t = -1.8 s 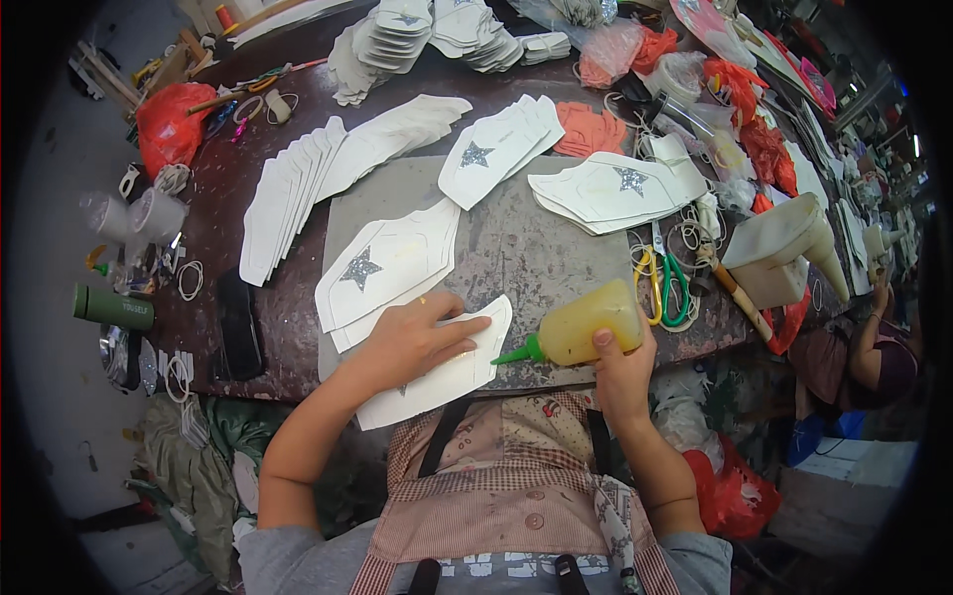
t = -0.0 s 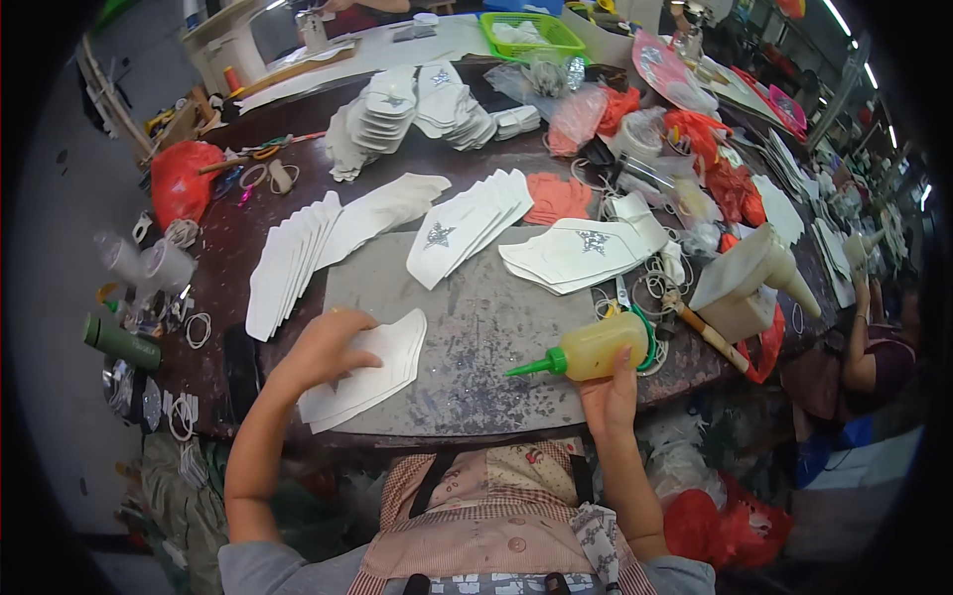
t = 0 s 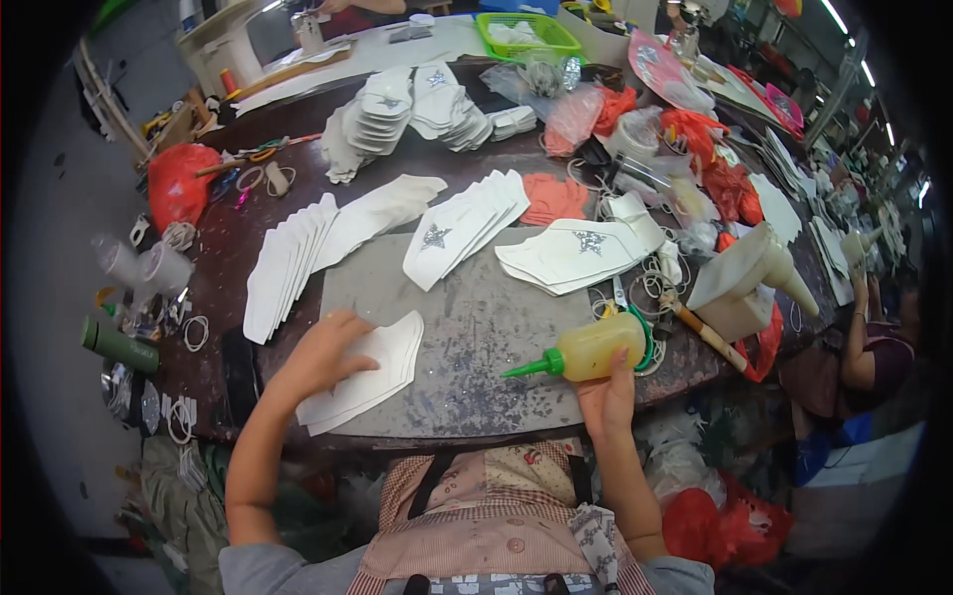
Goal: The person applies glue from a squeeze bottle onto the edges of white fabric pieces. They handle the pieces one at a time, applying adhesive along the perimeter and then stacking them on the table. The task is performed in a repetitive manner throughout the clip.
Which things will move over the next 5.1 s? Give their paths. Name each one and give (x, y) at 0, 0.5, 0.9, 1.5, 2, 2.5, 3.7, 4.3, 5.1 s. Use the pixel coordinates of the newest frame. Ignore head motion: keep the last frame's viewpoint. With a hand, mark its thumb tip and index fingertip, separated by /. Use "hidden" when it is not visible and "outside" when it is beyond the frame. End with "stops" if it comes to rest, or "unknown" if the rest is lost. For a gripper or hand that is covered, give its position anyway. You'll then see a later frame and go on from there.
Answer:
yellow glue squeeze bottle with green nozzle: (596, 350) (612, 343) (573, 335) (566, 382) (572, 360) (560, 378) (605, 344) (577, 326) (576, 355)
white fabric piece with glitter star: (359, 369) (420, 419) (434, 418) (427, 416) (433, 407) (432, 407) (436, 249) stops
white fabric piece with glitter star: (366, 397) (366, 397) (366, 397) (366, 397) (366, 397) (366, 397) (366, 392) (431, 407) (430, 403)
left hand: (371, 369)/(371, 334) (432, 400)/(454, 367) (442, 402)/(470, 380) (458, 413)/(469, 380) (457, 394)/(462, 364) (456, 394)/(461, 362) (376, 383)/(370, 347) (442, 398)/(474, 379) (440, 398)/(473, 378)
right hand: (627, 348)/(609, 326) (645, 339)/(620, 317) (586, 326)/(588, 313) (578, 381)/(588, 359) (586, 355)/(595, 335) (569, 378)/(577, 357) (642, 341)/(605, 321) (591, 320)/(593, 307) (588, 353)/(594, 337)

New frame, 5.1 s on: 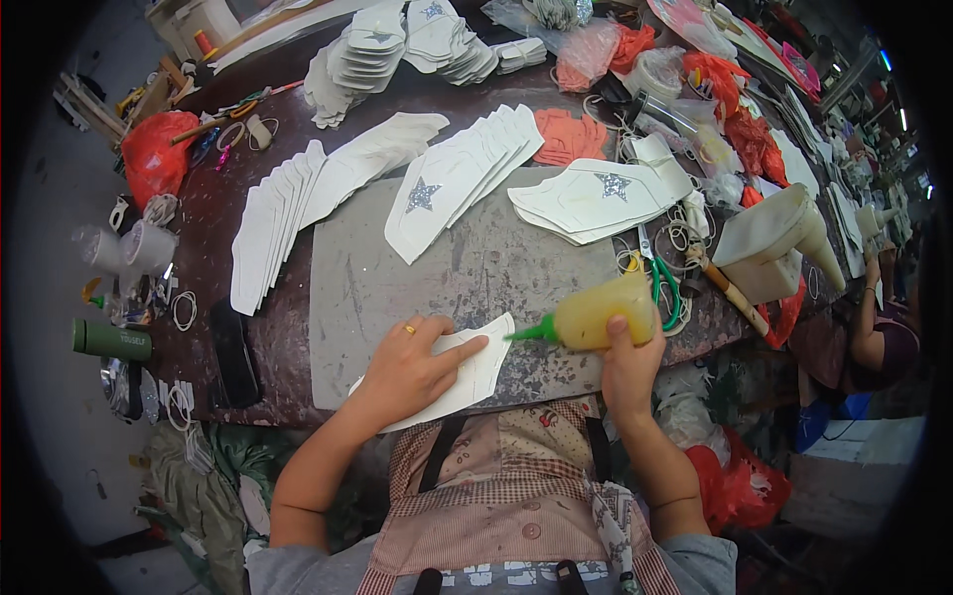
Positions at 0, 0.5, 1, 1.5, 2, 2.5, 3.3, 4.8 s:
yellow glue squeeze bottle with green nozzle: (600, 315) (579, 360) (635, 305) (635, 306) (637, 302) (639, 306) (644, 309) (570, 273)
white fabric piece with glitter star: (438, 372) (439, 373) (432, 200) (422, 201) stops
stack of white fabric pieces: (599, 199) (599, 199) (599, 199) (601, 199) (603, 197) (396, 363) (372, 368) (303, 347)
left hand: (448, 365)/(485, 341) (450, 362)/(485, 339) (432, 169)/(434, 141) (585, 184)/(570, 163) (611, 201)/(614, 132) (344, 376)/(251, 366) (362, 358)/(355, 321) (454, 364)/(451, 318)
right hand: (615, 315)/(619, 293) (599, 355)/(600, 326) (669, 304)/(633, 280) (672, 308)/(632, 282) (676, 305)/(636, 277) (679, 305)/(635, 281) (682, 307)/(643, 279) (583, 262)/(577, 252)

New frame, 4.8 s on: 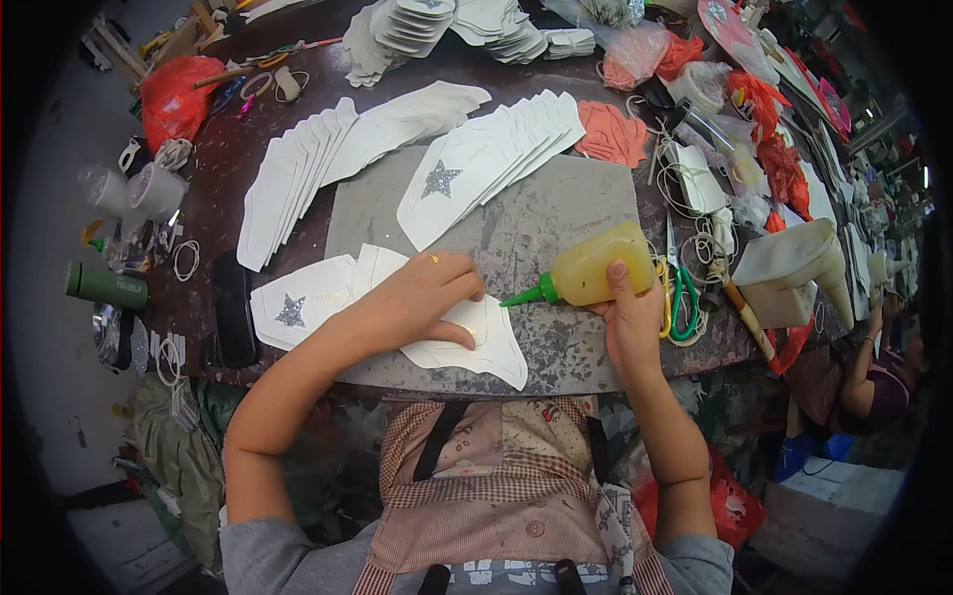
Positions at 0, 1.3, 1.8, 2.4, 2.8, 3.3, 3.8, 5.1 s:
yellow glue squeeze bottle with green nozzle: (599, 268) (626, 323) (655, 303) (661, 297) (664, 297) (644, 297) (586, 272) (622, 326)
white fabric piece with glitter star: (444, 318) (435, 337) (426, 179) (424, 187) stops
white fabric piece with glitter star: (310, 299) (310, 299) (310, 299) (310, 299) (314, 311) (425, 363) (433, 338) (425, 348)
left hand: (468, 346)/(472, 298) (460, 346)/(452, 303) (422, 153)/(404, 118) (344, 307)/(322, 264) (345, 305)/(319, 267) (447, 361)/(446, 296) (470, 345)/(479, 281) (462, 344)/(447, 295)
right hand: (616, 258)/(607, 247) (643, 321)/(642, 296) (689, 311)/(674, 278) (696, 307)/(672, 277) (696, 307)/(674, 276) (674, 298)/(658, 274) (603, 265)/(593, 252) (640, 326)/(636, 302)

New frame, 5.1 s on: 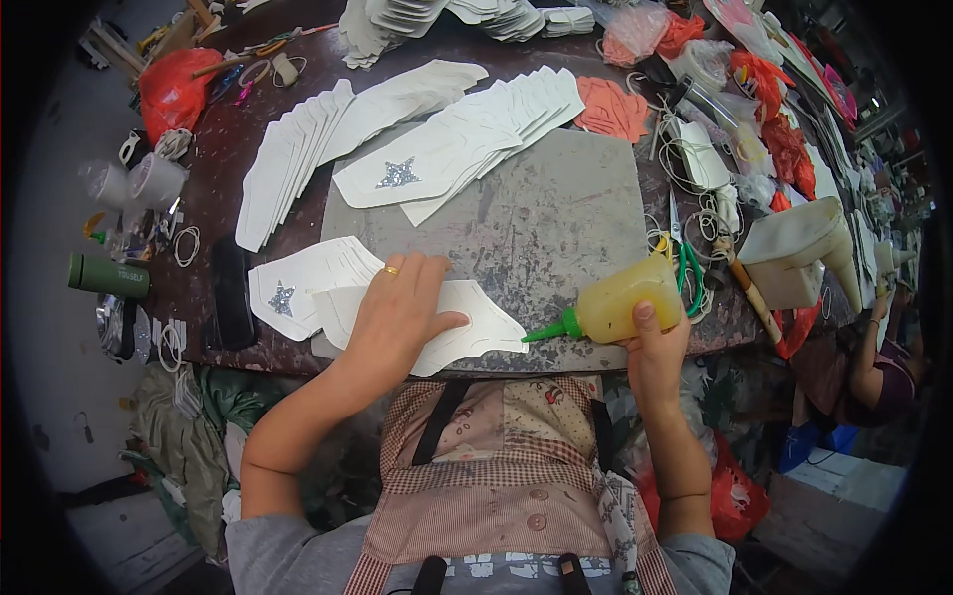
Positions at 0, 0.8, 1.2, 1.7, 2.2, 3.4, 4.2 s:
yellow glue squeeze bottle with green nozzle: (624, 302) (656, 278) (655, 275) (661, 277) (661, 276) (596, 274) (619, 341)
white fabric piece with glitter star: (421, 324) (408, 169) stops
white fabric piece with glitter star: (308, 289) (308, 289) (308, 289) (302, 296) (407, 348) (434, 316) (429, 319)
left hand: (459, 321)/(443, 270) (412, 139)/(400, 114) (365, 293)/(335, 244) (357, 287)/(339, 260) (446, 333)/(455, 310) (476, 314)/(479, 262) (462, 308)/(458, 263)
right hand: (642, 301)/(638, 278) (693, 285)/(665, 256) (693, 284)/(665, 255) (697, 285)/(668, 255) (695, 282)/(667, 253) (612, 263)/(608, 247) (651, 332)/(642, 301)

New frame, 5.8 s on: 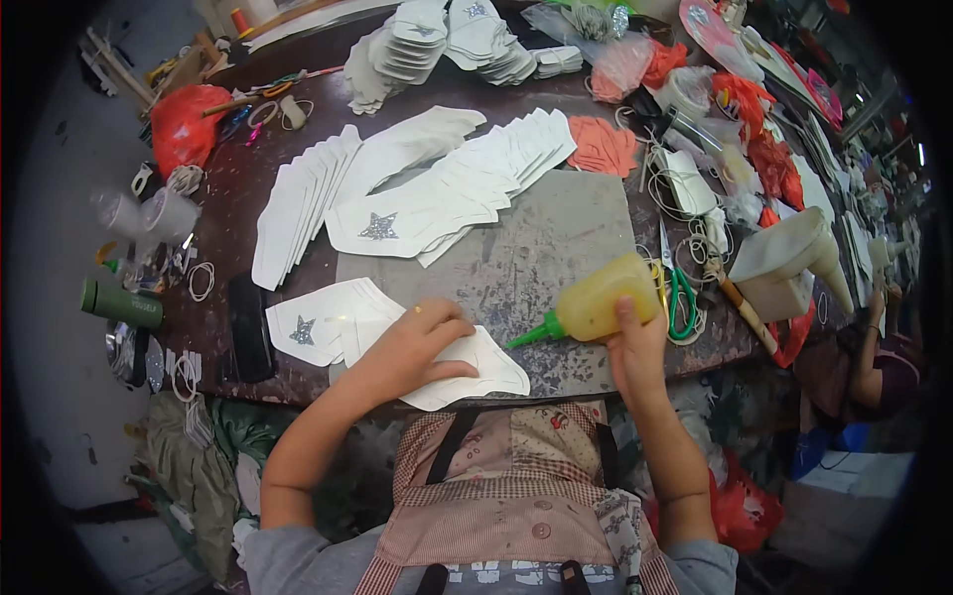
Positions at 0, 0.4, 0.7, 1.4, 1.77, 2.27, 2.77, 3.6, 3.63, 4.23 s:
yellow glue squeeze bottle with green nozzle: (602, 300) (570, 277) (575, 287) (617, 340) (656, 314) (661, 304) (660, 302) (636, 295) (628, 292) (583, 282)
white fabric piece with glitter star: (439, 364) (442, 365) (443, 364) (438, 360) (418, 330) (389, 224) stops
white fabric piece with glitter star: (328, 320) (328, 320) (328, 320) (328, 320) (328, 320) (328, 320) (335, 316) (444, 378) (442, 366) (444, 356)
left hand: (469, 377)/(469, 329) (474, 374)/(469, 326) (473, 374)/(467, 323) (470, 369)/(466, 321) (425, 324)/(411, 276) (376, 292)/(355, 245) (372, 332)/(339, 283) (485, 372)/(485, 333) (485, 367)/(485, 326) (488, 371)/(470, 315)
right hand: (628, 295)/(618, 277) (581, 265)/(578, 255) (586, 278)/(584, 264) (628, 342)/(629, 317) (688, 312)/(657, 290) (695, 304)/(663, 280) (694, 303)/(662, 279) (668, 292)/(647, 268) (660, 291)/(641, 267) (597, 275)/(593, 262)

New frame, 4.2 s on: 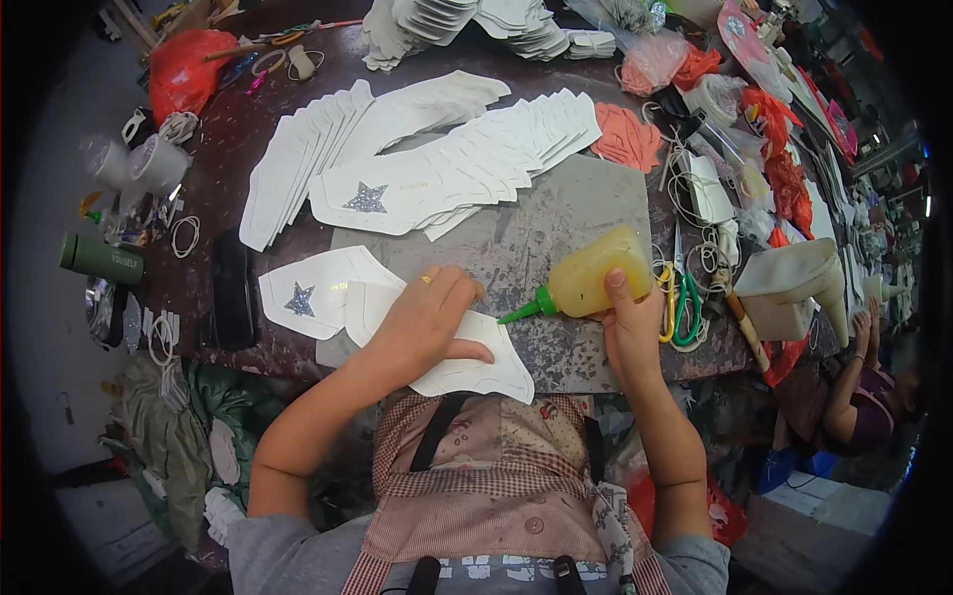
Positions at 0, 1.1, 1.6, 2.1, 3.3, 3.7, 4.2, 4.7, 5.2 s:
yellow glue squeeze bottle with green nozzle: (596, 275) (638, 330) (648, 323) (656, 317) (602, 269) (602, 282) (629, 331) (631, 368) (636, 288)
white fabric piece with glitter star: (444, 341) (426, 343) (412, 317) (374, 197) (374, 197) (374, 197) (374, 197) (374, 197) hidden
white fabric piece with glitter star: (323, 292) (323, 292) (323, 292) (323, 292) (447, 334) (448, 337) (447, 338) (438, 346) (376, 198)
left hand: (486, 358)/(474, 297) (459, 332)/(433, 300) (426, 306)/(395, 274) (358, 231)/(343, 198) (477, 350)/(480, 306) (475, 348)/(479, 305) (471, 346)/(477, 304) (462, 343)/(462, 297) (373, 203)/(354, 138)
right hand: (613, 270)/(606, 255) (660, 331)/(654, 305) (676, 320)/(657, 293) (692, 325)/(667, 293) (623, 262)/(612, 252) (622, 275)/(615, 262) (651, 332)/(642, 307) (667, 366)/(643, 334) (651, 288)/(615, 279)

